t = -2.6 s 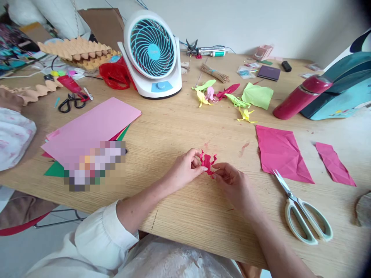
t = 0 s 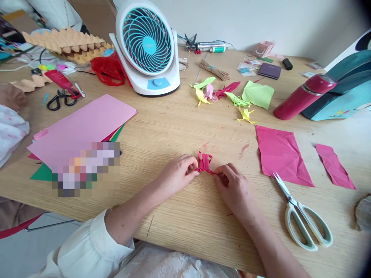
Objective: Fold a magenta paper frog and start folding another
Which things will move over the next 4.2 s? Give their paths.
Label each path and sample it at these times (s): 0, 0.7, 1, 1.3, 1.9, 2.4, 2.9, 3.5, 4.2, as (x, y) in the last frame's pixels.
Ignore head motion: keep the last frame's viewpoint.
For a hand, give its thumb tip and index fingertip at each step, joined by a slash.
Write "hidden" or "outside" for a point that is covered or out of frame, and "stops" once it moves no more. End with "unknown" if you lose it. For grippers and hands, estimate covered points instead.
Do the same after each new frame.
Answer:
left hand: (196, 172)/(196, 172) (198, 172)/(202, 172) (197, 170)/(203, 171) (197, 172)/(201, 171) (195, 179)/(199, 173) (193, 186)/(202, 174) (190, 191)/(203, 173) (192, 193)/(205, 173) (193, 191)/(205, 170)
right hand: (219, 176)/(214, 176) (216, 180)/(210, 181) (217, 178)/(209, 179) (216, 177)/(211, 179) (215, 180)/(210, 181) (216, 184)/(207, 179) (218, 186)/(206, 173) (218, 187)/(205, 173) (216, 185)/(204, 168)

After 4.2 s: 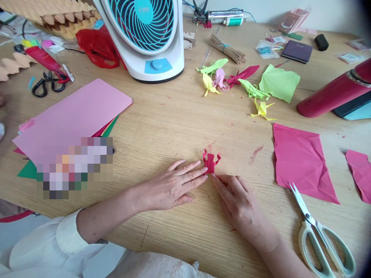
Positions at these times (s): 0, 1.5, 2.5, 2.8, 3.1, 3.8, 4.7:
magenta paper frog: (210, 163) (214, 165) (212, 163) (214, 153) (213, 147) stops
left hand: (193, 199)/(209, 177) (203, 221)/(212, 177) (198, 172)/(198, 168) (200, 164)/(199, 166) (201, 159)/(198, 161) (194, 149)/(193, 151) (194, 150)/(195, 152)
right hand: (220, 193)/(208, 175) (207, 205)/(210, 180) (222, 203)/(219, 184) (219, 189)/(216, 170) (226, 180)/(222, 168) (233, 168)/(224, 167) (212, 151)/(217, 157)

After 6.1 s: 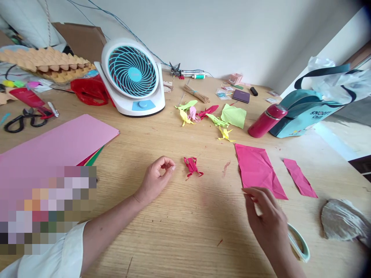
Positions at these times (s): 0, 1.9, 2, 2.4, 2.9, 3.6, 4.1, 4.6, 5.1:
magenta paper frog: (191, 166) (191, 166) (191, 166) (191, 166) (193, 168) (195, 169) (212, 180) (214, 183) (210, 171)
white-handled scissors: (296, 239) hidden (310, 201) (313, 204) stops
left hand: (174, 166)/(174, 168) (177, 180)/(178, 182) (177, 179)/(178, 182) (177, 179)/(178, 181) (184, 171)/(191, 168) (194, 171)/(198, 167) (210, 182)/(213, 177) (211, 184)/(213, 180) (210, 180)/(214, 168)

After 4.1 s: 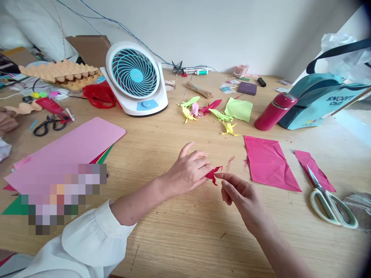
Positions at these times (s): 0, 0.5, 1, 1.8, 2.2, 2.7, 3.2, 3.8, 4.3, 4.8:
magenta paper frog: (212, 174) (214, 176) (208, 164) (197, 156) (189, 147) (184, 137) (181, 137) (181, 137) (183, 135) (181, 137)
large creased magenta paper sheet: (269, 162) (269, 162) (269, 162) (269, 162) (269, 162) (269, 162) (265, 156) (216, 174) (214, 176) (207, 183)
left hand: (210, 175)/(213, 170) (211, 177)/(213, 174) (208, 172)/(213, 161) (197, 157)/(203, 155) (187, 150)/(191, 145) (181, 138)/(186, 135) (184, 161)/(191, 153) (179, 153)/(183, 145) (186, 137)/(186, 131) (170, 142)/(169, 134)
right hand: (221, 178)/(214, 177) (220, 184)/(210, 179) (236, 176)/(227, 170) (228, 180)/(221, 177) (227, 180)/(219, 179) (249, 180)/(253, 167) (268, 172)/(268, 171) (248, 199)/(239, 193) (241, 198)/(233, 194) (231, 209)/(219, 205)

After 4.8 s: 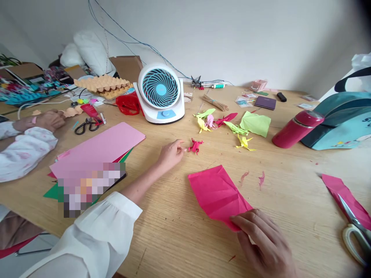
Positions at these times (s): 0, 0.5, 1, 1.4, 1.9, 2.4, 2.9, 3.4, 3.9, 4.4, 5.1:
large creased magenta paper sheet: (219, 196) (207, 197) (211, 195) (207, 198) (209, 191) (207, 192) (209, 192) (210, 190) (210, 185) (211, 186) (206, 194)
left hand: (184, 150)/(184, 142) (196, 152)/(195, 143) (205, 200)/(209, 181) (195, 199)/(204, 201) (199, 210)/(213, 206) (200, 214)/(212, 208) (200, 215)/(210, 209) (193, 209)/(203, 206) (190, 197)/(195, 201) (189, 192)/(190, 197) (214, 216)/(207, 209)
right hand: (243, 229)/(231, 222) (222, 230)/(211, 228) (224, 225)/(213, 222) (236, 227)/(224, 225) (229, 222)/(216, 206) (234, 221)/(218, 209) (230, 224)/(219, 211) (233, 226)/(220, 213) (244, 216)/(231, 210) (241, 212)/(243, 219) (228, 213)/(232, 221)

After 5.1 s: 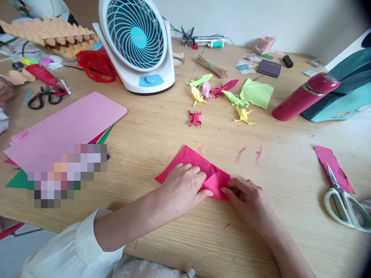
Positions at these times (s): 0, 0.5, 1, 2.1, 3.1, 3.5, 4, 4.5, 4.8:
large creased magenta paper sheet: (203, 174) (198, 172) (197, 172) (212, 173) (217, 177) (207, 174) (195, 172) stops
left hand: (210, 192)/(203, 186) (202, 188)/(190, 191) (202, 185)/(188, 188) (186, 149)/(190, 143) (199, 178)/(225, 171) (206, 197)/(218, 189) (206, 203)/(208, 193) (201, 196)/(197, 200) (200, 197)/(197, 197)
right hand: (223, 188)/(227, 194) (235, 190)/(226, 187) (238, 189)/(234, 193) (251, 188)/(224, 180) (242, 175)/(235, 165) (251, 173)/(247, 165) (228, 216)/(220, 184) (233, 193)/(226, 196) (233, 193)/(229, 197)

